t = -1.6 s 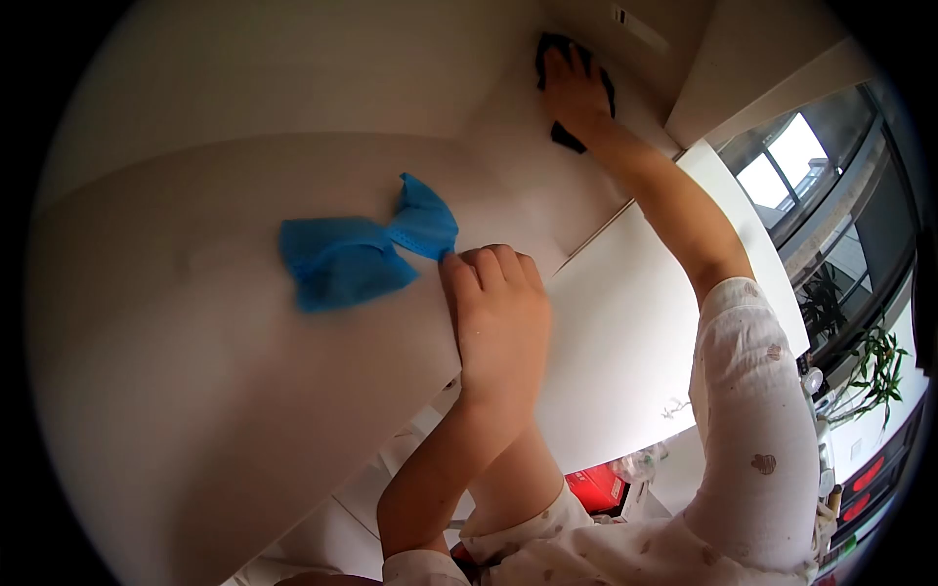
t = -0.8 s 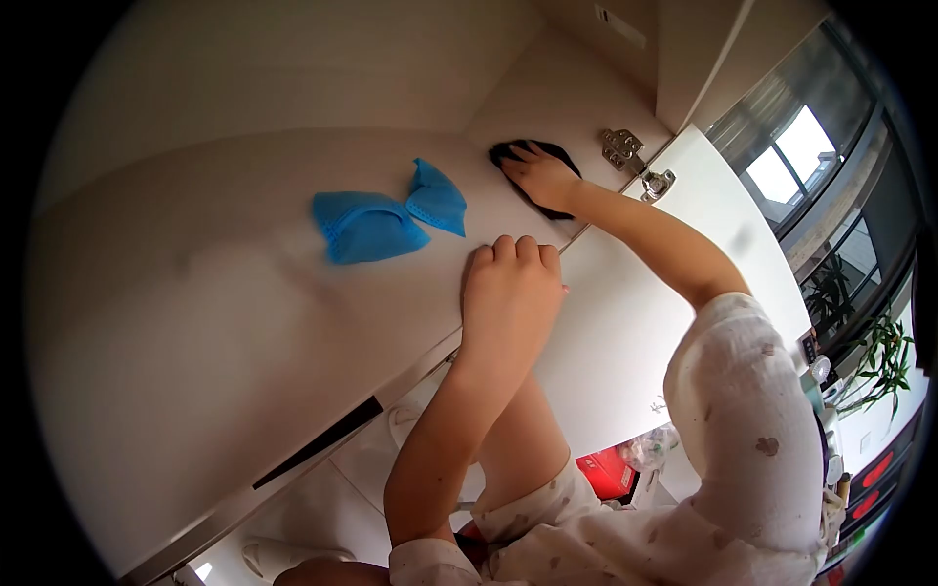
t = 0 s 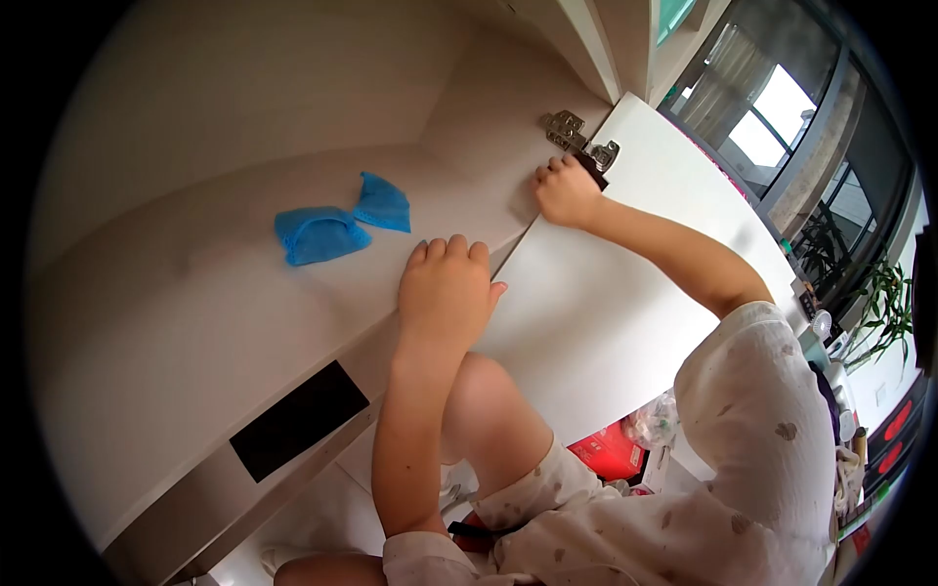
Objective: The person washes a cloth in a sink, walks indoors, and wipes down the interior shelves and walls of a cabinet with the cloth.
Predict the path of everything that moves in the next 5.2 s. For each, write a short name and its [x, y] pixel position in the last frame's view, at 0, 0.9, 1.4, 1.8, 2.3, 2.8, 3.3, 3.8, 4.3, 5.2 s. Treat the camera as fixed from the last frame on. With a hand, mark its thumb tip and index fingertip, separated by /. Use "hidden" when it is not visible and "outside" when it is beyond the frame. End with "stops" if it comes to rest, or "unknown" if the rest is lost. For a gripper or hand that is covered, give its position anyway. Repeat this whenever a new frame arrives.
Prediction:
dark brown cloth: [589, 171] [554, 309] [504, 330] [501, 345] [492, 331] [470, 91] [461, 26] outside hidden hidden
left hand: [490, 286]/[471, 266] [547, 325]/[524, 290] [504, 265]/[488, 273] [467, 337]/[500, 305] [435, 299]/[476, 273] [210, 213]/[196, 207] [233, 263]/[210, 258] [264, 295]/[241, 289] [263, 298]/[232, 284] [71, 344]/[38, 320]
right hand: [541, 200]/[545, 194] [582, 271]/[557, 264] [542, 287]/[493, 268] [504, 316]/[493, 291] [515, 298]/[457, 296] [496, 76]/[490, 67] [455, 22]/[480, 26] outside unknown

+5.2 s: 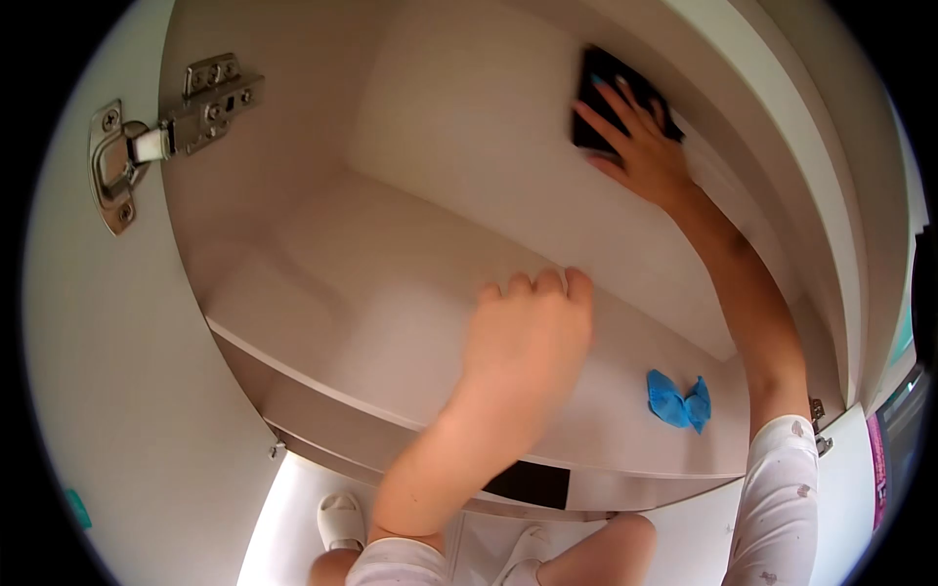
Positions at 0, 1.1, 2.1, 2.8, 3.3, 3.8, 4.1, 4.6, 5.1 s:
dark brown cloth: [619, 103] [560, 67] [514, 115] [655, 180] [547, 147] [770, 283] [763, 299] [751, 325] [643, 242]
left hand: [577, 336]/[559, 293] [429, 278]/[396, 214] [451, 277]/[408, 211] [508, 304]/[483, 232] [494, 289]/[490, 226] [506, 286]/[513, 227] [500, 277]/[499, 220] [499, 278]/[501, 213] [468, 255]/[450, 202]
right hand: [590, 157]/[576, 109] [538, 122]/[523, 66] [508, 166]/[480, 134] [629, 231]/[617, 188] [533, 192]/[512, 160] [743, 277]/[769, 269] unknown

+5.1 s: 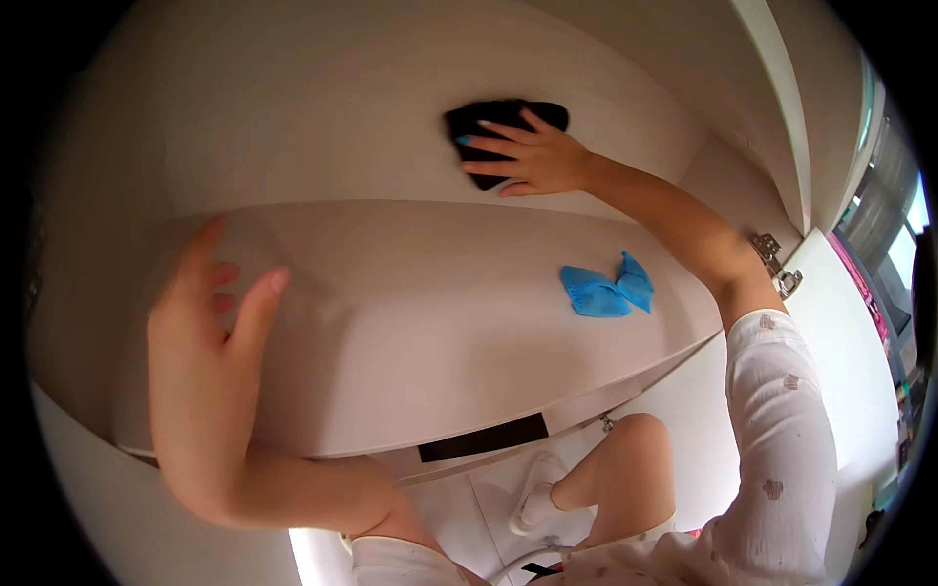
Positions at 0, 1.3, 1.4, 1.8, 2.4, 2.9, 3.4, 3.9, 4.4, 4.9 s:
dark brown cloth: [498, 139] [497, 168] [478, 167] [278, 160] [563, 183] [460, 168] [451, 170] [643, 211] [652, 222] [670, 256]
left hand: [256, 279]/[219, 226] [200, 272]/[182, 237] [201, 271]/[186, 235] [207, 273]/[185, 239] [228, 272]/[202, 232] [228, 269]/[206, 234] [223, 266]/[202, 231] [227, 270]/[209, 227] [223, 300]/[196, 269] [270, 308]/[237, 283]
right hand: [501, 195]/[465, 167] [522, 184]/[476, 194] [509, 178]/[463, 198] [304, 187]/[257, 196] [585, 205]/[546, 207] [490, 189]/[441, 199] [486, 191]/[436, 198] [653, 240]/[626, 223] [656, 241]/[640, 221] [675, 249]/[661, 249]

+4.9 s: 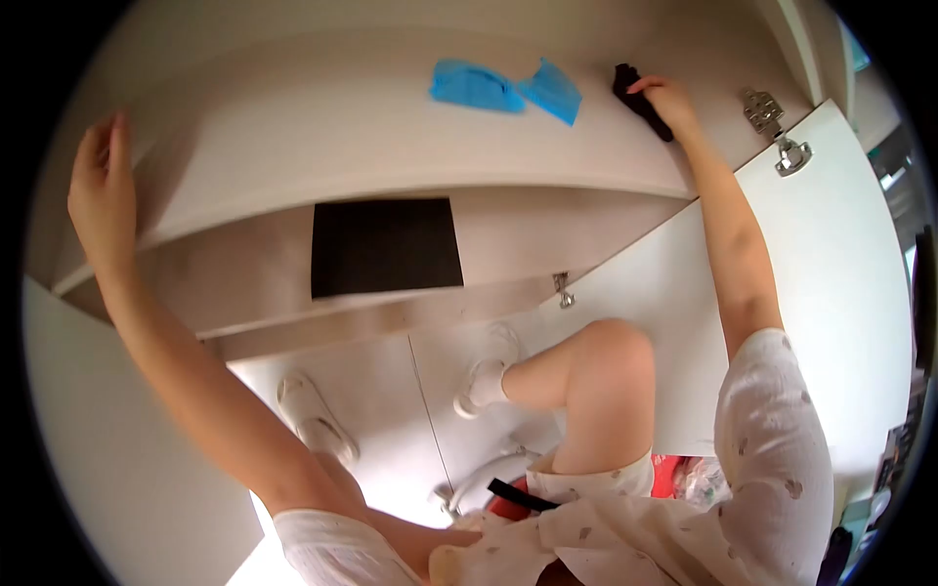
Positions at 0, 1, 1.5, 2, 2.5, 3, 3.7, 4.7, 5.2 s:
dark brown cloth: [639, 100] [441, 361] [449, 325] [513, 277] [521, 282] [531, 318] [569, 250] [494, 192] [522, 165]
flat black rectangular sheet: [385, 246] [385, 246] [396, 245] [406, 280] [287, 125] [348, 140] stops
left hand: [127, 122]/[120, 116] [376, 357]/[386, 344] [390, 321]/[385, 293] [405, 310]/[410, 299] [155, 143]/[162, 164] [216, 245]/[225, 264] [370, 342]/[374, 344] [358, 374]/[364, 372] [346, 383]/[352, 382]
right hand: [645, 91]/[628, 90] [489, 347]/[434, 317] [470, 273]/[446, 283] [545, 239]/[515, 236] [547, 243]/[521, 241] [545, 252]/[518, 270] [552, 239]/[565, 213] [510, 164]/[488, 166] [518, 173]/[535, 164]

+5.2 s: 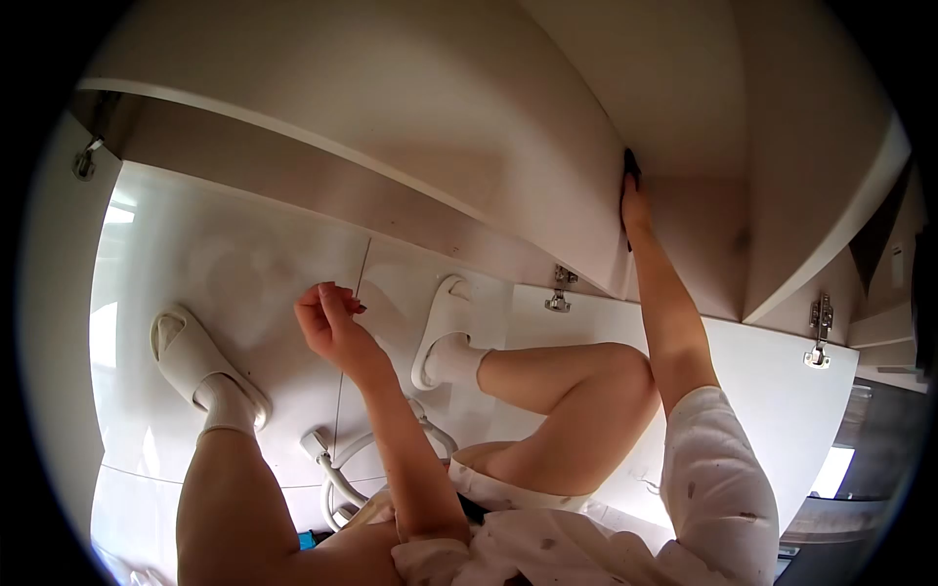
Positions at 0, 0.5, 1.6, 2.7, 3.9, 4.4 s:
dark brown cloth: [632, 168] [608, 112] [632, 174] [631, 199] [372, 14] [640, 155]
left hand: [322, 288]/[331, 291] [334, 257]/[342, 259] [323, 275]/[331, 277] [463, 319]/[463, 314] [392, 339]/[407, 331] [291, 316]/[304, 300]
right hand: [628, 175]/[636, 176] [605, 113]/[601, 135] [632, 156]/[634, 159] [628, 182]/[634, 183] [353, 12]/outside [679, 146]/[639, 122]

